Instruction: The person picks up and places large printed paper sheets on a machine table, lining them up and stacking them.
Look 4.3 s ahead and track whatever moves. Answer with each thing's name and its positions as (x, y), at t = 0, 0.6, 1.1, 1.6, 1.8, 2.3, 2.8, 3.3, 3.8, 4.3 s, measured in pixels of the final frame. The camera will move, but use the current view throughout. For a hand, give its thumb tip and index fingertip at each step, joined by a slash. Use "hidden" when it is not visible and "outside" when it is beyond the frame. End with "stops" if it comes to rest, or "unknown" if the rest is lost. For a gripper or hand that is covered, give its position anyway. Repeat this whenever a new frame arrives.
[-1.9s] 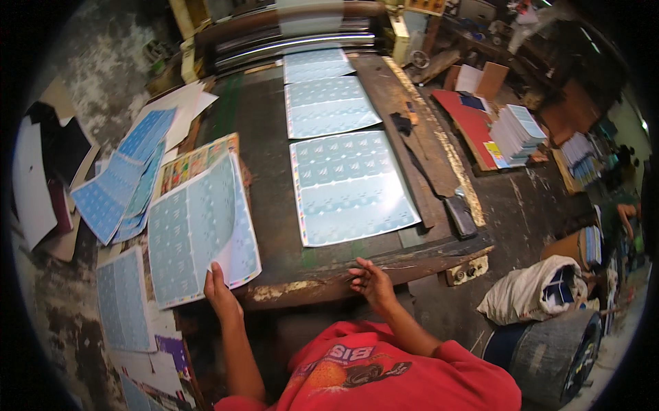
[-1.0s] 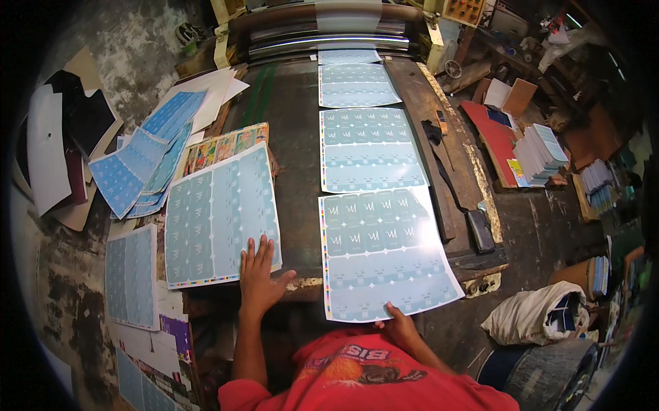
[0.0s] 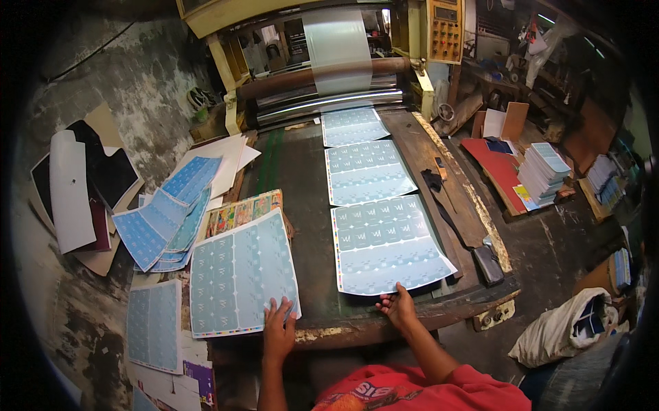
blue printed sheet: (386, 245) (323, 198) stops
blue printed sheet: (242, 277) (291, 262) (388, 288) (379, 278) (370, 272) (349, 207) stops
blue printed sheet: hidden hidden (242, 278) (242, 278) (242, 278) (238, 277) (365, 271) (398, 300) (388, 271) (368, 169)
left hand: (294, 315)/(291, 304) (314, 329)/(318, 326) (317, 324)/(290, 294) (298, 310)/(292, 296) (294, 306)/(282, 291) (261, 301)/(275, 298) (349, 341)/(348, 329) (311, 321)/(291, 297) (292, 305)/(292, 297) (302, 306)/(288, 296)
right hand: (400, 283)/(387, 291) (382, 289)/(370, 291) (396, 331)/(388, 336) (411, 314)/(397, 323) (413, 305)/(401, 309) (410, 304)/(399, 302) (398, 316)/(388, 316) (406, 352)/(395, 356) (414, 316)/(400, 320) (396, 315)/(383, 300)

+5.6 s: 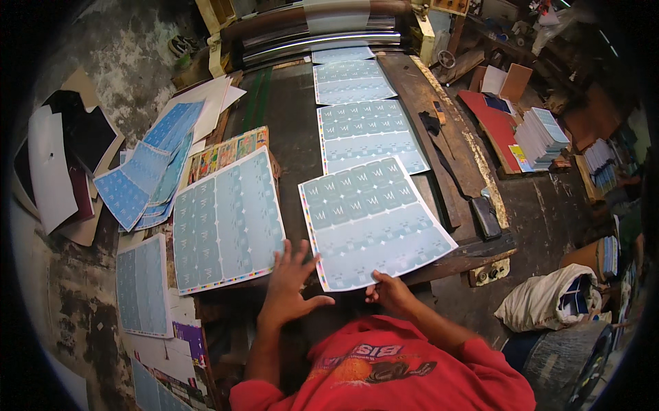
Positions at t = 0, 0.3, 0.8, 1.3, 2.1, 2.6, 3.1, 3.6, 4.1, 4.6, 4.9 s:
blue printed sheet: (373, 221) (387, 229) (384, 196) (376, 166) (345, 97) stops
blue printed sheet: (227, 224) (227, 224) (227, 224) (227, 224) (227, 224) (228, 217) (369, 196) (373, 164) (362, 68) stops
blue printed sheet: hidden hidden hidden hidden hidden hidden (224, 220) (224, 220) (278, 211) (384, 229) (383, 212)
left hand: (332, 303)/(318, 255) (301, 273)/(273, 241) (269, 256)/(268, 244) (285, 264)/(276, 256) (281, 304)/(269, 288) (258, 261)/(264, 256) (299, 267)/(273, 235) (265, 247)/(266, 239) (309, 278)/(314, 273) (253, 271)/(241, 267) (260, 276)/(243, 277)
right hand: (376, 273)/(369, 278) (381, 284)/(370, 291) (381, 250)/(370, 250) (312, 150)/(320, 136) (342, 105)/(347, 91) (371, 152)/(370, 152) (380, 235)/(373, 243) (390, 197)/(375, 206) (367, 225)/(347, 232) (394, 277)/(382, 285) (396, 257)/(379, 267)

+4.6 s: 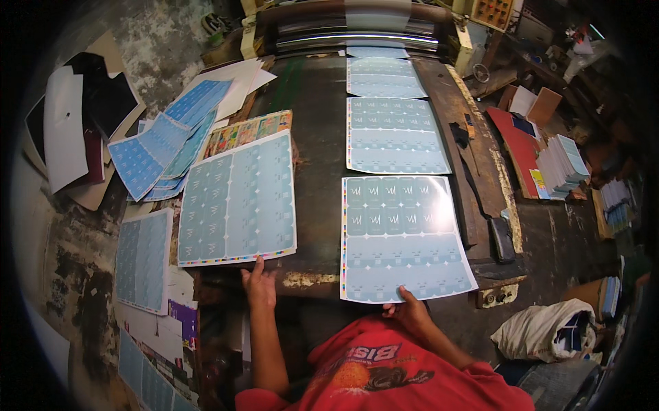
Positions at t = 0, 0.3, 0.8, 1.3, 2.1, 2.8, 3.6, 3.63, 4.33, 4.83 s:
blue printed sheet: (402, 236) (402, 219) (401, 188) (401, 82) stops
blue printed sheet: (237, 202) (237, 202) (237, 202) (241, 217) (402, 229) (406, 153) stops
blue printed sheet: hidden hidden hidden hidden (244, 215) (255, 200) (412, 262) (413, 262) (436, 237) (431, 203)
left hand: (260, 259)/(249, 253) (267, 266)/(249, 264) (322, 270)/(288, 235) (297, 269)/(295, 253) (314, 278)/(299, 249) (262, 249)/(262, 238) (336, 334)/(344, 329) (335, 334)/(344, 329) (335, 303)/(344, 297) (340, 263)/(349, 249)
right hand: (403, 287)/(390, 293) (409, 266)/(390, 274) (415, 244)/(404, 241) (409, 258)/(399, 251) (400, 277)/(392, 281) (422, 267)/(425, 258) (514, 236)/(520, 244) (513, 236)/(518, 242) (491, 258)/(504, 250) (507, 251)/(518, 244)

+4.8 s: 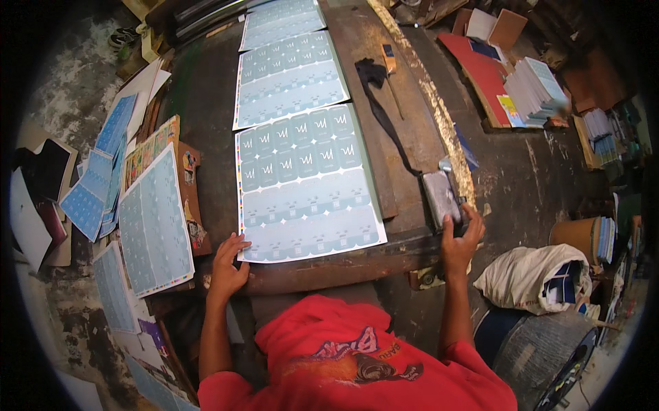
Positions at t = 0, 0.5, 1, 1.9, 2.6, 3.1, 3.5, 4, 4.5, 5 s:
blue printed sheet: (306, 185) (252, 18) stops
blue printed sheet: (154, 226) (154, 226) (156, 220) (288, 242) (130, 189) stops
blue printed sheet: hidden hidden hidden (153, 229) (154, 232) (292, 212) (313, 238) (314, 202) (259, 144) (259, 144)
blue printed sheet: hidden hidden hidden hidden hidden (141, 238) (144, 236) (137, 241) (128, 248) (143, 244)
left hand: (242, 262)/(246, 245) (215, 257)/(185, 224) (173, 273)/(174, 263) (209, 274)/(194, 255) (191, 286)/(195, 279) (205, 273)/(180, 258) (182, 260)/(171, 252) (198, 267)/(188, 259) (180, 270)/(180, 261) (190, 266)/(190, 263)
right hand: (448, 218)/(464, 207) (339, 271)/(341, 263) (271, 284)/(271, 276) (305, 275)/(300, 276) (304, 245)/(307, 229) (318, 271)/(314, 268) (331, 299)/(326, 299) (342, 268)/(325, 272) (231, 225)/(233, 211) (150, 198)/(143, 171)

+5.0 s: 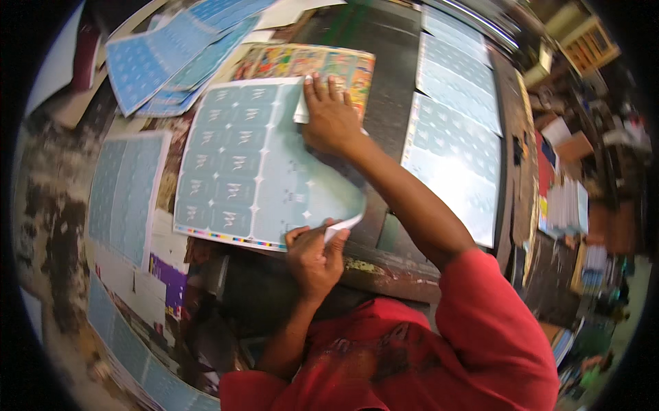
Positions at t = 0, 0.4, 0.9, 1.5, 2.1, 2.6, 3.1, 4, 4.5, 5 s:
blue printed sheet: (263, 164) (355, 176) (304, 176) (567, 314) (622, 179) stops
blue printed sheet: hidden hidden hidden (289, 164) (273, 177) (455, 232) (460, 260) (495, 226) (536, 213) (587, 219)
blue printed sheet: hidden hidden hidden hidden hidden (282, 154) (250, 150) (275, 169) (290, 159) (386, 194)
left hand: (342, 233)/(334, 227) (344, 249)/(336, 230) (271, 217)/(288, 212) (357, 259)/(342, 222) (325, 218)/(330, 222) (258, 110)/(250, 108) (198, 89)/(197, 91) (357, 266)/(340, 211) (293, 215)/(298, 207) (365, 254)/(362, 249)
right hand: (299, 113)/(305, 76) (396, 155)/(399, 134) (460, 212)/(449, 200) (432, 262)/(415, 268) (457, 224)/(441, 218) (444, 271)/(435, 270) (419, 310)/(410, 308) (452, 244)/(434, 244) (448, 203)/(431, 203) (454, 193)/(436, 187)

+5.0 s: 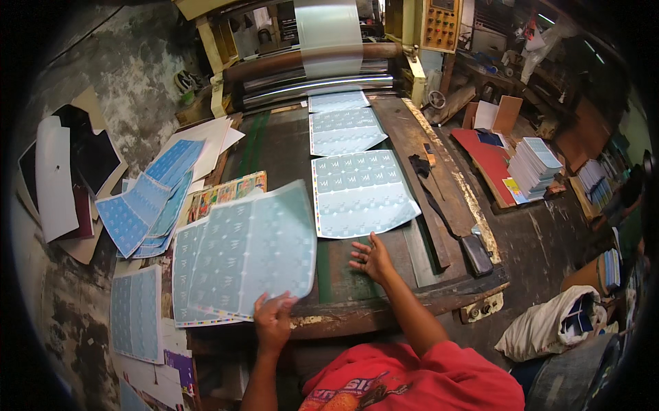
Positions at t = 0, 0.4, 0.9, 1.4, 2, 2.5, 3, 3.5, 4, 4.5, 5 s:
blue printed sheet: (252, 252) (350, 262) (372, 251) (363, 222) (345, 190) (345, 190) (345, 190) (361, 145) (357, 127) stops
blue printed sheet: hidden (229, 260) (229, 260) (223, 261) (294, 240) (377, 278) (383, 253) (380, 213) (385, 186) stops
blue printed sheet: hidden hidden hidden hidden (229, 250) (229, 250) (229, 250) (229, 250) (229, 250) (229, 250) (320, 251)
left hand: (290, 303)/(293, 302) (305, 322)/(278, 283) (280, 305)/(276, 290) (241, 293)/(252, 288) (311, 318)/(314, 317) (298, 316)/(275, 286) (320, 202)/(308, 195) (325, 161)/(312, 173) (299, 206)/(289, 185) (275, 310)/(267, 291) (323, 335)/(322, 330)
right hand: (371, 236)/(362, 239) (379, 305)/(373, 312) (393, 293)/(378, 303) (387, 258)/(373, 266) (372, 263)/(358, 269) (388, 327)/(380, 331) (390, 302)/(376, 312) (378, 290)/(367, 295) (367, 258)/(367, 255) (349, 288)/(338, 282) (366, 289)/(357, 287)

